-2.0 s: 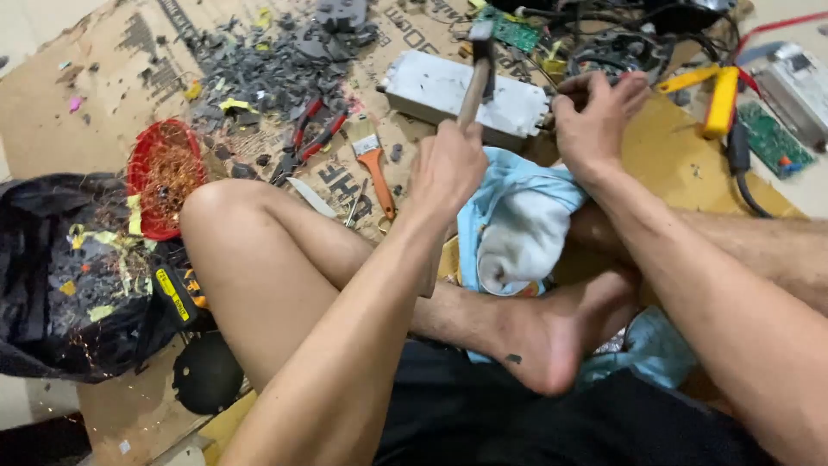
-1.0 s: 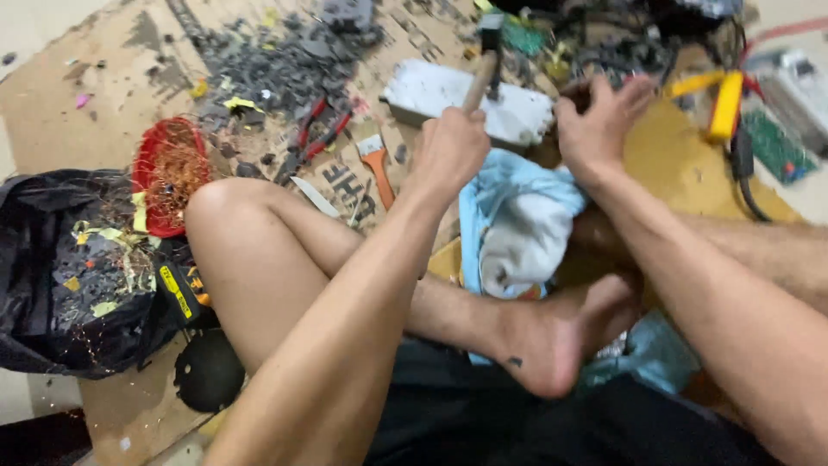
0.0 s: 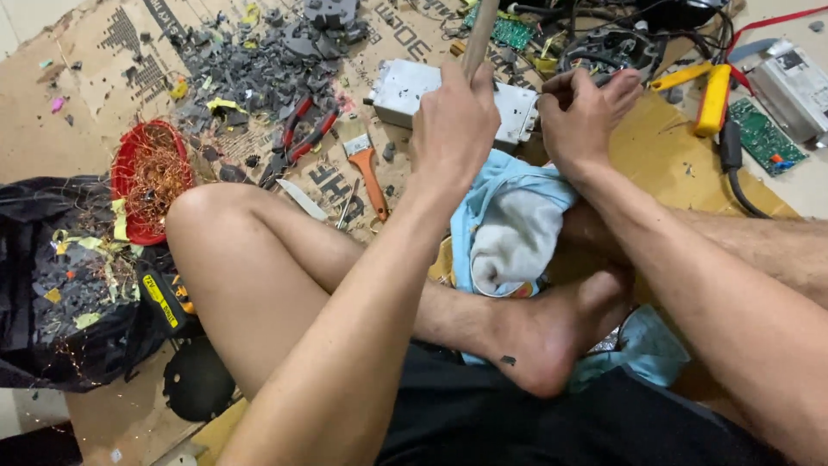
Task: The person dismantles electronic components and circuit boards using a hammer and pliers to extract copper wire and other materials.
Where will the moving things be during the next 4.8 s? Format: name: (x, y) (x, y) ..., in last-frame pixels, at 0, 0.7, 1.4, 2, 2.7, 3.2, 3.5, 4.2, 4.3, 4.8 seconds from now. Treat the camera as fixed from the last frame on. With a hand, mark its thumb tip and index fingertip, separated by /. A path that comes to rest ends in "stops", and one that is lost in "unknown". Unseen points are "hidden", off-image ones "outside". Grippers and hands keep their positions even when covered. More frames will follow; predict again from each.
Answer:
wooden-handled hammer: (474, 62) (466, 85) (351, 88) (407, 115) (451, 95) (449, 107) (429, 98) (455, 105) (456, 78) (447, 83)
left hand: (483, 70)/(465, 84) (467, 97)/(464, 121) (354, 100)/(332, 95) (413, 113)/(410, 133) (446, 111)/(449, 130) (446, 138)/(442, 159) (432, 109)/(431, 132) (451, 123)/(440, 147) (465, 89)/(447, 117) (456, 91)/(449, 118)
right hand: (545, 95)/(555, 91) (546, 99)/(555, 95) (472, 75)/(504, 75) (470, 98)/(474, 92) (517, 134)/(520, 117) (515, 134)/(523, 119) (522, 127)/(526, 114) (532, 121)/(533, 109) (533, 119)/(531, 109) (527, 119)/(526, 106)

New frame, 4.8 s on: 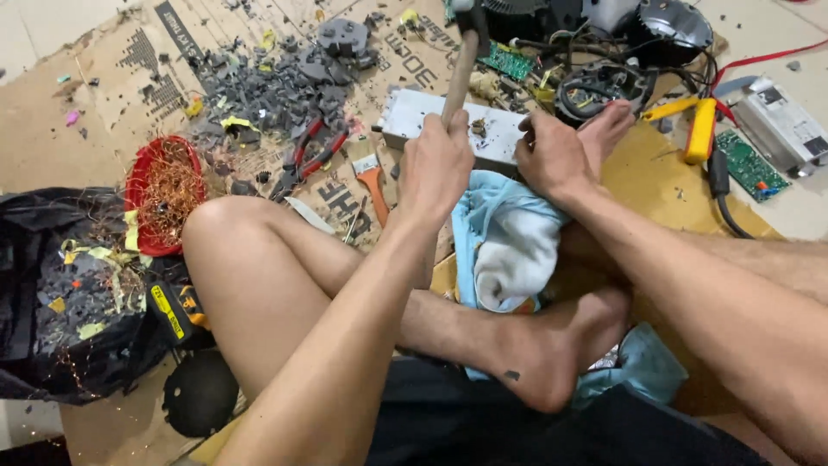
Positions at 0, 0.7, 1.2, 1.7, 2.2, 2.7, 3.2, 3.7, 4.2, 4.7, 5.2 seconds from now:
wooden-handled hammer: (454, 106) (447, 115) (360, 119) (360, 135) (419, 143) (422, 187) (420, 188) (421, 190) (419, 189) (438, 129) (470, 163)
small copper coil component with yellow tape: (479, 127) (522, 115) (517, 122) (511, 129) (505, 137) (511, 139) (494, 139) (503, 143) (491, 141) (480, 143) (480, 143)
left hand: (464, 114)/(454, 139) (447, 125)/(443, 147) (360, 143)/(355, 140) (369, 158)/(365, 167) (406, 127)/(430, 156) (414, 190)/(436, 220) (412, 191)/(435, 220) (413, 192)/(437, 221) (411, 186)/(434, 219) (442, 150)/(449, 189) (476, 191)/(461, 214)
right hand: (524, 143)/(523, 131) (520, 132)/(520, 121) (530, 108)/(531, 103) (533, 117)/(539, 112) (497, 141)/(497, 135) (512, 131)/(512, 129) (516, 127)/(516, 129) (510, 141)/(508, 134) (507, 136)/(509, 132) (517, 136)/(513, 126) (518, 148)/(516, 144)

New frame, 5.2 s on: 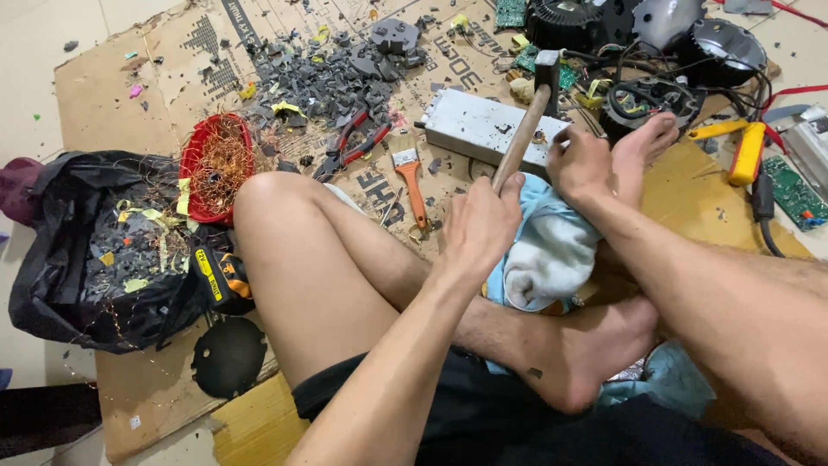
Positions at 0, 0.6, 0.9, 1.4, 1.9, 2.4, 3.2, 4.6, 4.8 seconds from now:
wooden-handled hammer: (515, 153) (498, 152) (508, 152) (510, 145) (513, 135) (442, 106) (412, 154) (424, 147) (424, 147)
knife with wooden handle: (345, 199) (345, 199) (345, 199) (345, 199) (345, 199) (345, 199) (345, 199) (359, 174) (404, 159)
small copper coil component with yellow tape: (540, 136) (540, 136) (540, 136) (540, 136) (540, 136) (540, 136) (527, 127) (575, 139) (580, 141)
left hand: (520, 178)/(499, 203) (501, 180)/(491, 205) (501, 184)/(489, 201) (508, 175)/(492, 197) (509, 173)/(492, 196) (447, 126)/(441, 140) (429, 200)/(421, 184) (376, 178)/(360, 172) (415, 167)/(400, 164)
right hand: (558, 149)/(555, 145) (567, 145)/(569, 140) (586, 124)/(604, 116) (582, 121)/(597, 113) (581, 125)/(575, 124) (537, 139)/(540, 117) (524, 131)/(530, 119) (556, 147)/(553, 141) (554, 158)/(554, 147)

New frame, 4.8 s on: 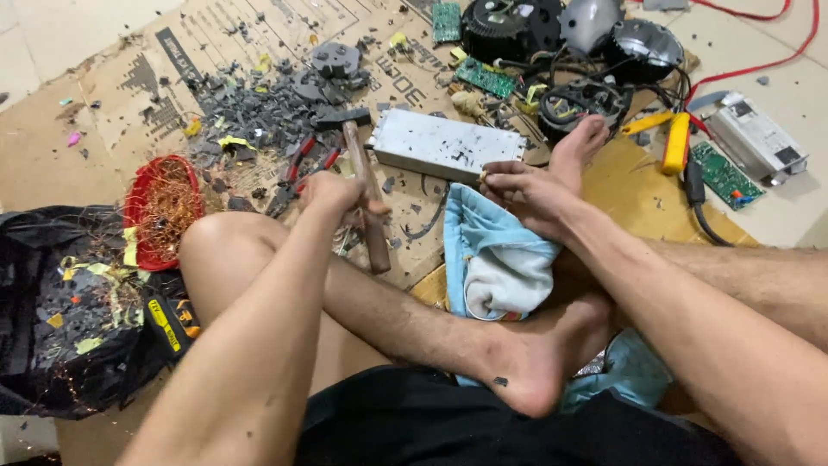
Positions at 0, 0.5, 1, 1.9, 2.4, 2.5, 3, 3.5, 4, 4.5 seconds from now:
knife with wooden handle: (347, 197) (444, 183) (464, 247) (471, 258) (472, 259) (472, 259) (473, 258) (473, 258) (473, 233) (477, 234)
left hand: (363, 201)/(348, 199) (446, 191)/(448, 180) (482, 207)/(478, 209) (485, 214)/(500, 226) (488, 213)/(501, 226) (488, 213)/(500, 226) (485, 209)/(499, 224) (486, 207)/(501, 221) (485, 209)/(495, 228) (485, 216)/(494, 227)
right hand: (489, 181)/(488, 170) (493, 189)/(491, 180) (513, 173)/(510, 159) (509, 173)/(511, 164) (507, 168)/(507, 166) (506, 168)/(507, 166) (508, 164)/(510, 162) (507, 165)/(511, 163) (504, 170)/(512, 168) (500, 175)/(507, 172)

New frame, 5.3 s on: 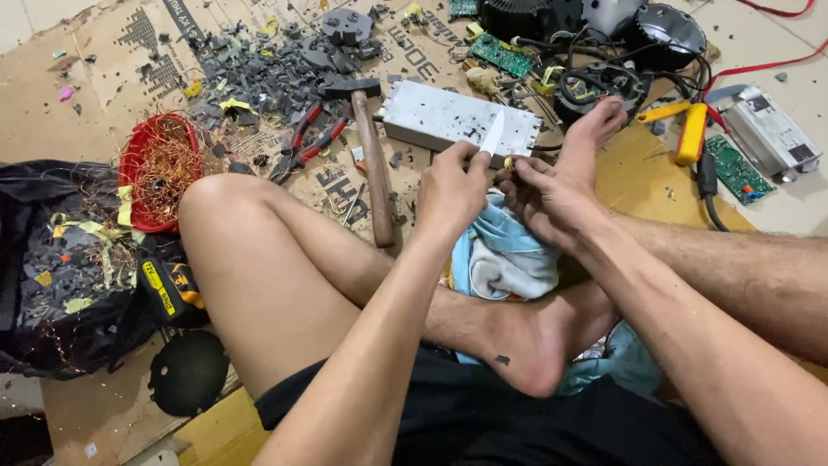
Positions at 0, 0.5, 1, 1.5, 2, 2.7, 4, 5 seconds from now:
knife with wooden handle: (474, 175) (470, 203) (480, 195) (482, 195) (470, 199) (470, 235) (486, 242) (460, 188)
left hand: (479, 158)/(480, 162) (498, 175)/(502, 164) (501, 180)/(506, 163) (495, 167)/(498, 159) (501, 167)/(503, 156) (497, 178)/(500, 187) (501, 184)/(508, 198) (489, 178)/(496, 174)

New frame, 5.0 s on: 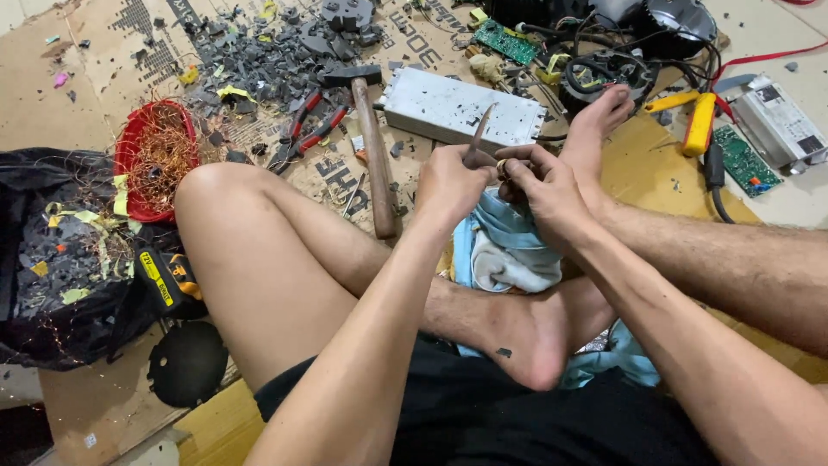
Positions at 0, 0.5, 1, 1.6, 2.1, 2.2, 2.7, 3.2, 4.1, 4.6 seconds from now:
knife with wooden handle: (457, 181) (445, 198) (450, 206) (434, 206) (448, 207) (451, 213) (444, 210) (446, 195) (438, 211) (460, 202)
small copper coil component with yellow tape: (503, 167) (495, 174) (493, 179) (501, 172) (516, 150) (525, 146) (511, 147) (497, 168) (512, 160) (521, 146)
strip of yellow tape: hidden hidden hidden (477, 166) (494, 159) (502, 167) (495, 155) (488, 142) (447, 151) hidden
left hand: (486, 171)/(493, 168) (472, 166)/(475, 181) (480, 169)/(482, 186) (455, 161)/(456, 171) (476, 162)/(476, 170) (486, 176)/(487, 184) (475, 138)/(475, 164) (477, 162)/(475, 163) (447, 159)/(459, 170) (517, 149)/(496, 159)
right hand: (507, 163)/(500, 155) (507, 169)/(500, 165) (497, 168)/(498, 166) (517, 160)/(501, 153) (534, 146)/(539, 144) (540, 144)/(543, 143) (535, 136)/(540, 139) (511, 159)/(507, 158) (519, 142)/(521, 138) (530, 135)/(598, 88)

